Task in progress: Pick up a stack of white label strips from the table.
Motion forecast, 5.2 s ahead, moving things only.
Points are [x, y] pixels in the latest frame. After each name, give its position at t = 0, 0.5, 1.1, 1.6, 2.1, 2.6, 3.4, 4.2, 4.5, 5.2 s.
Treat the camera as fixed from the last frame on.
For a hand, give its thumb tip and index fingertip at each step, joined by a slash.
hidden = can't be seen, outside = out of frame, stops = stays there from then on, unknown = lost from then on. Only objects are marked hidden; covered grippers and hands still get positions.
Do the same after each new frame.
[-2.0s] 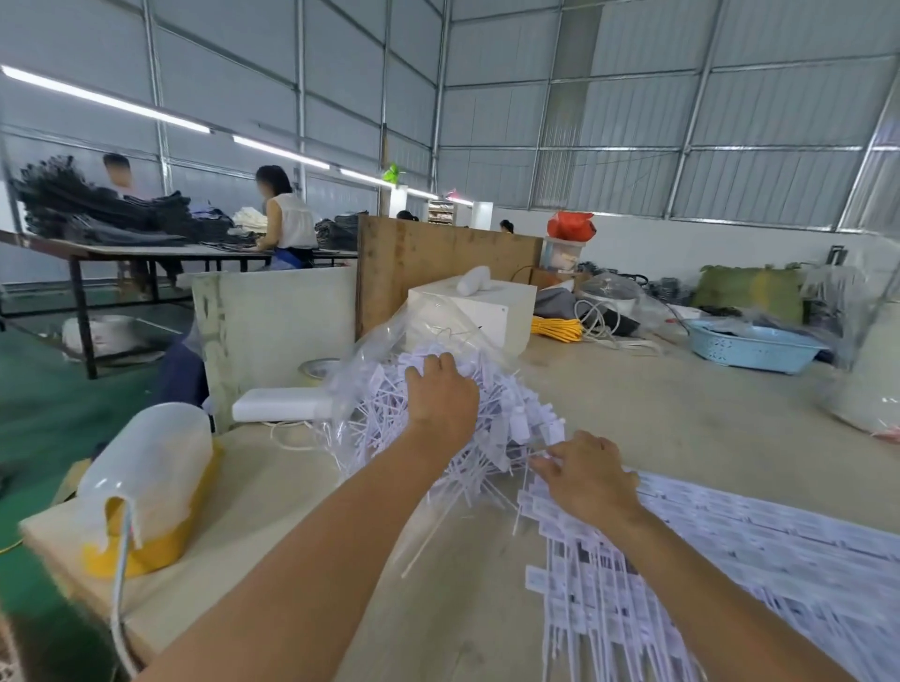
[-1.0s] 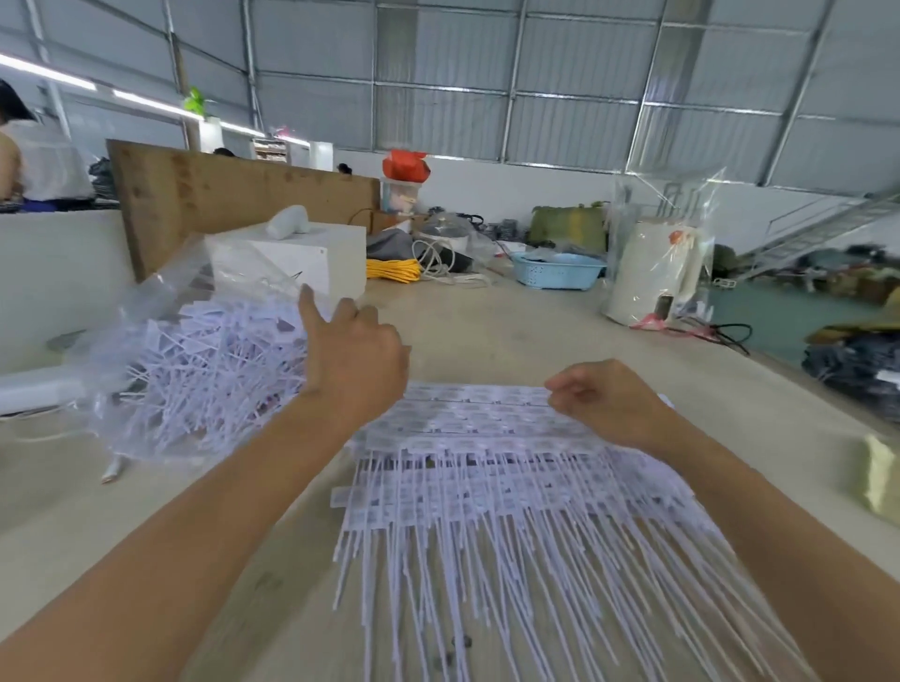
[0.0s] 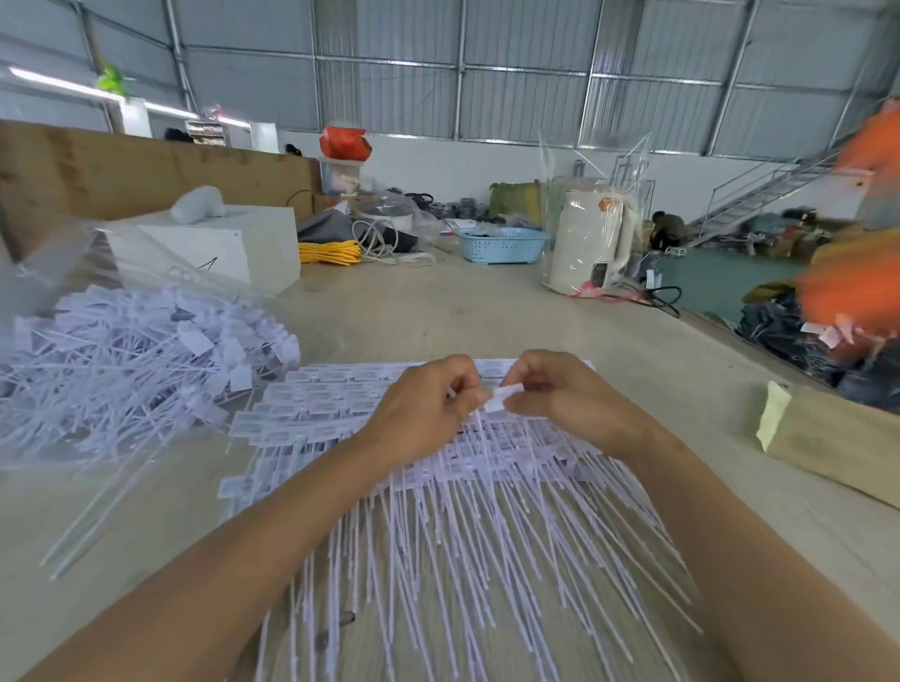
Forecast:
short strip of white label ties: [495, 399] [495, 386] [484, 384] [479, 391] [477, 389] [484, 383] [449, 377] [485, 396] [485, 379] [474, 382]
left hand: [490, 387]/[478, 399] [482, 358]/[464, 406] [487, 361]/[481, 402] [483, 403]/[478, 388] [470, 393]/[459, 391] [472, 379]/[461, 395] [450, 362]/[436, 393] [455, 392]/[462, 395] [478, 393]/[479, 351] [453, 363]/[438, 396]
right hand: [502, 402]/[503, 397] [490, 388]/[479, 392] [546, 339]/[554, 348] [472, 386]/[469, 396] [485, 390]/[482, 402] [486, 385]/[479, 404] [586, 351]/[586, 355] [495, 379]/[500, 398] [466, 378]/[466, 387] [470, 383]/[470, 385]

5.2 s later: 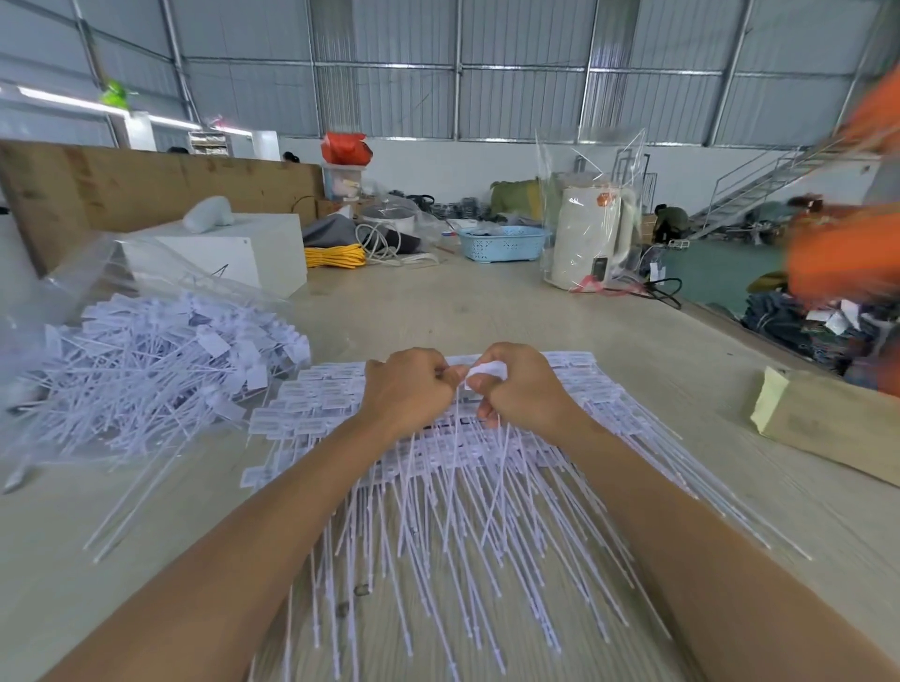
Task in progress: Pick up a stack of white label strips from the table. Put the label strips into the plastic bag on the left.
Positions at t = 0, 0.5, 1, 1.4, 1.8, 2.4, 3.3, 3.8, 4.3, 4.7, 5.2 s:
short strip of white label ties: [478, 374] [556, 331] [495, 360] [483, 367] [486, 365] [485, 350] [559, 321] [529, 341] [471, 246] [296, 287] [76, 315]
left hand: [457, 356]/[444, 388] [447, 349]/[423, 383] [447, 373]/[465, 379] [469, 382]/[465, 337] [456, 361]/[442, 387] [460, 349]/[433, 376] [447, 365]/[419, 399] [520, 374]/[521, 401] [455, 300]/[474, 312] [265, 326]/[288, 308] [86, 334]/[103, 332]
right hand: [474, 375]/[474, 377] [543, 334]/[543, 330] [485, 354]/[486, 360] [472, 367]/[474, 372] [475, 360]/[477, 362] [478, 344]/[480, 347] [551, 307]/[554, 310] [525, 318]/[527, 325] [472, 212]/[473, 214] [290, 273]/[287, 269] [257, 367]/[248, 360]

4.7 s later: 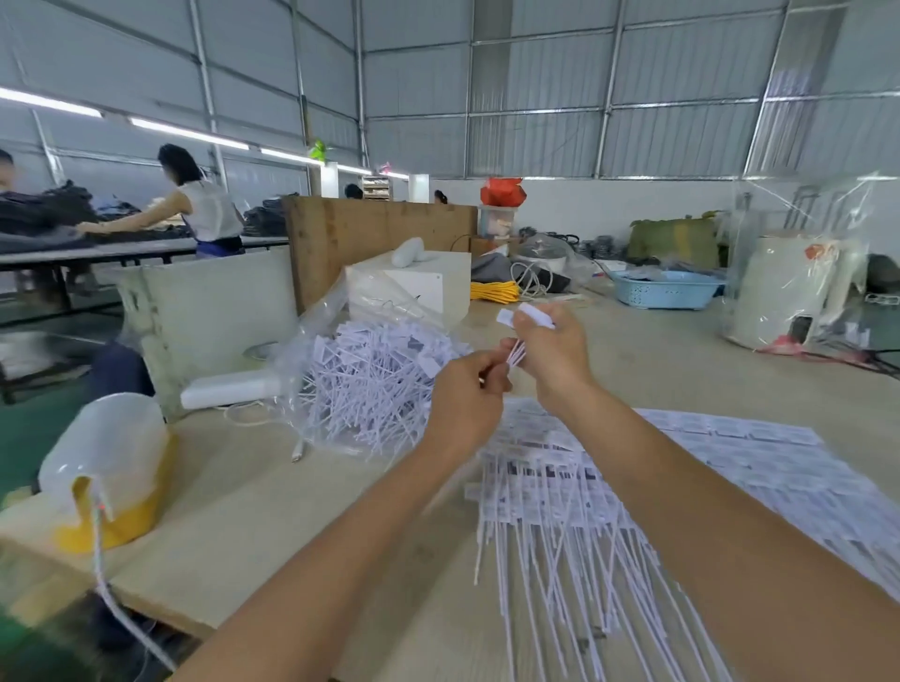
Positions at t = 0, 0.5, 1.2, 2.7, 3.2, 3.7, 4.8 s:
clear plastic bag of white labels: [371, 374] [384, 369] [385, 372] [385, 365] [389, 359] [389, 365] [420, 366]
short strip of white label ties: [522, 329] [343, 333] hidden hidden hidden hidden hidden
left hand: [495, 361]/[510, 346] [348, 348]/[355, 347] [469, 395]/[436, 332] [443, 393]/[426, 339] [425, 383]/[421, 327] [456, 395]/[439, 327] [672, 440]/[653, 430]
right hand: [516, 316]/[517, 313] [464, 393]/[455, 385] [502, 402]/[495, 405] [460, 409]/[451, 405] [465, 390]/[459, 397] [582, 411]/[565, 394] [745, 437]/[754, 421]

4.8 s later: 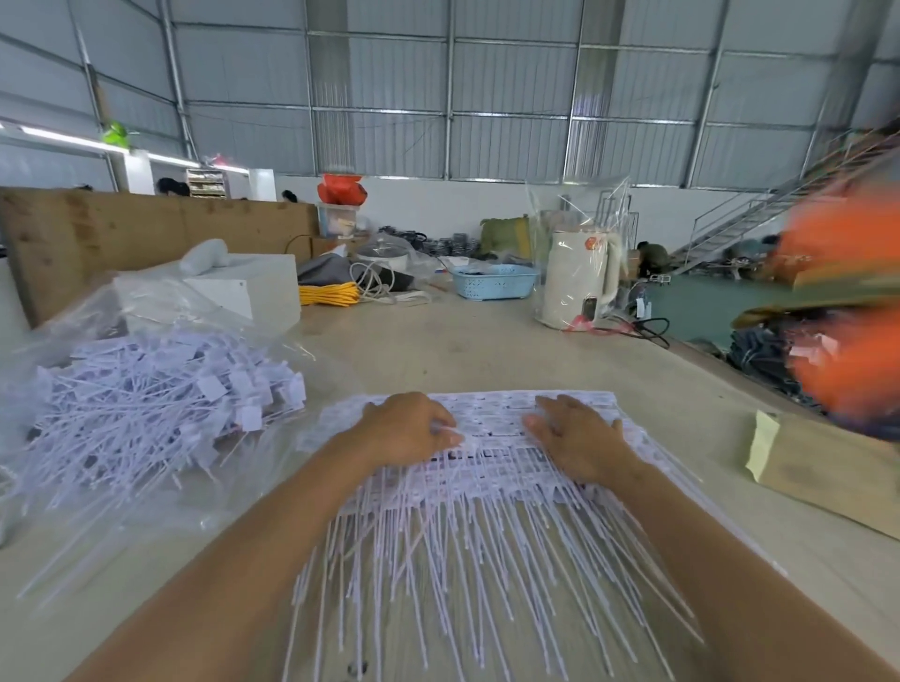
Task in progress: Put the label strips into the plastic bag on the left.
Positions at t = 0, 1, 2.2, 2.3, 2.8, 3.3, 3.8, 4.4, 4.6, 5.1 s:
small bunch of white label ties: [475, 440] [485, 409] [489, 403] [487, 401] [506, 388] [505, 376] [496, 388] [156, 385] [161, 393] hidden
left hand: [464, 430]/[455, 422] [482, 383]/[483, 416] [468, 355]/[480, 426] [464, 353]/[486, 429] [510, 424]/[511, 439] [510, 403]/[528, 423] [497, 421]/[495, 443] [150, 425]/[166, 430] [166, 416]/[180, 425] [145, 410]/[154, 390]
right hand: [527, 415]/[539, 397] [483, 399]/[478, 415] [475, 395]/[476, 409] [474, 395]/[470, 406] [498, 377]/[493, 372] [509, 361]/[493, 369] [503, 374]/[485, 385] [457, 401]/[453, 391] [427, 416]/[423, 402] [370, 469]/[360, 458]

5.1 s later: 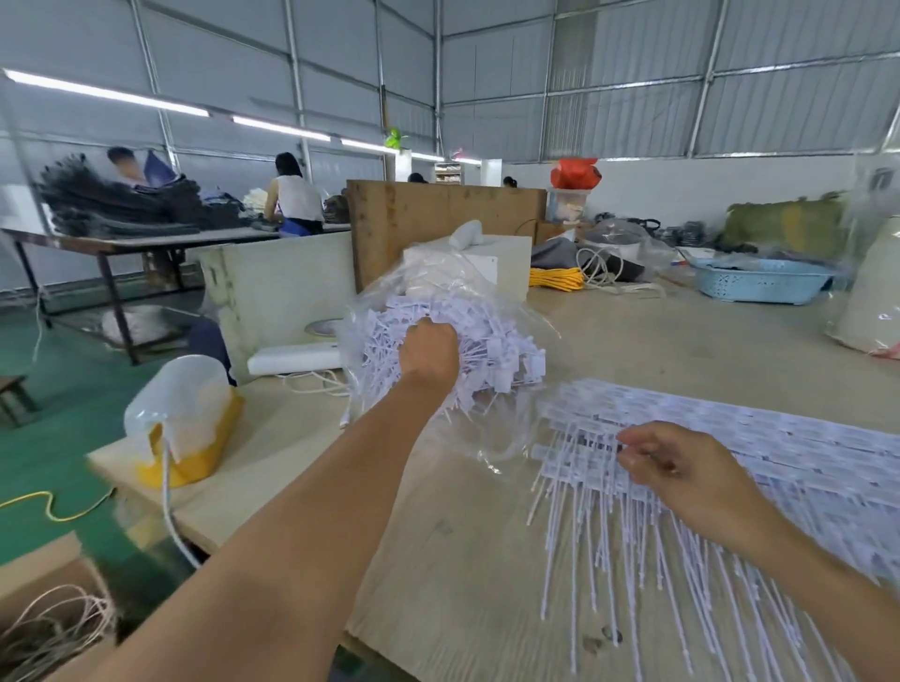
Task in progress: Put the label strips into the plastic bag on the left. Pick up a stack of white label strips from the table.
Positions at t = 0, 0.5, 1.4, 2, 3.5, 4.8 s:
long strip of white label ties: [731, 453] [731, 453] [731, 453] [755, 434] [675, 465] [671, 457]
left hand: [432, 355]/[437, 341] [686, 363]/[677, 352] [765, 468]/[755, 443] [790, 427]/[738, 408] outside/[898, 502] outside
right hand: [620, 456]/[610, 442] [724, 428]/[717, 431] outside outside outside outside

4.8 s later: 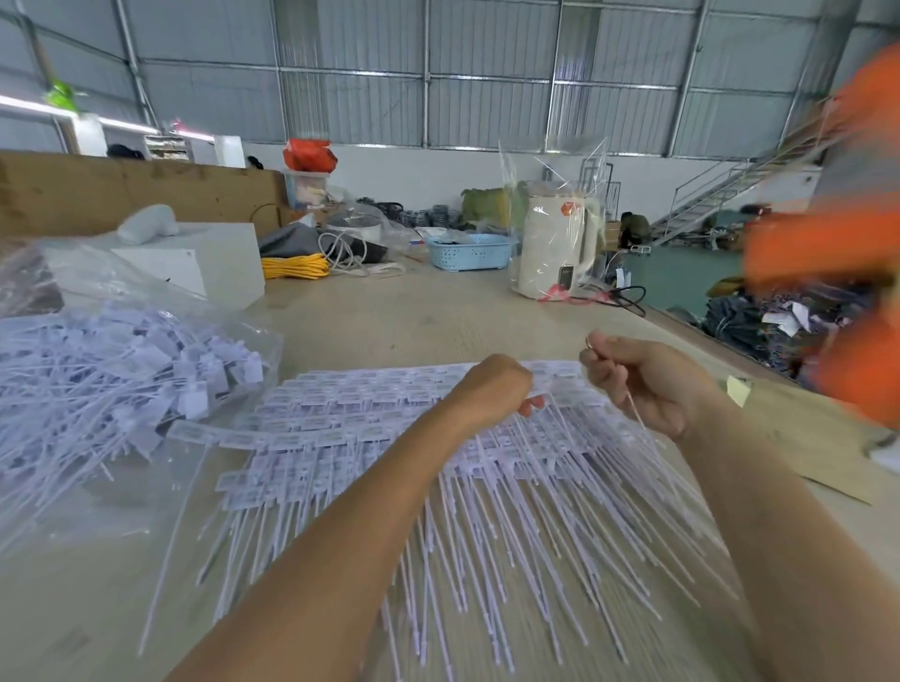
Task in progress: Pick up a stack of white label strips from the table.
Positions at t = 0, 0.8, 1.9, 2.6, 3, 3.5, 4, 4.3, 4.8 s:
long strip of white label ties: [373, 433] [366, 430] [382, 426] [379, 420] [366, 407] [365, 411] [372, 415] [371, 404] [382, 419]
left hand: [530, 381]/[540, 408] [523, 391]/[497, 402] [514, 367]/[520, 393] [523, 399]/[511, 366] [515, 374]/[500, 405] [512, 372]/[499, 402] [506, 375]/[500, 391] [510, 350]/[503, 365] [472, 409]/[505, 397]
right hand: [585, 339]/[596, 347] [530, 380]/[527, 383] [598, 344]/[599, 339] [521, 376]/[525, 380] [525, 380]/[522, 380] [521, 381]/[526, 382] [522, 369]/[526, 373] [613, 321]/[614, 323] [509, 371]/[513, 374]

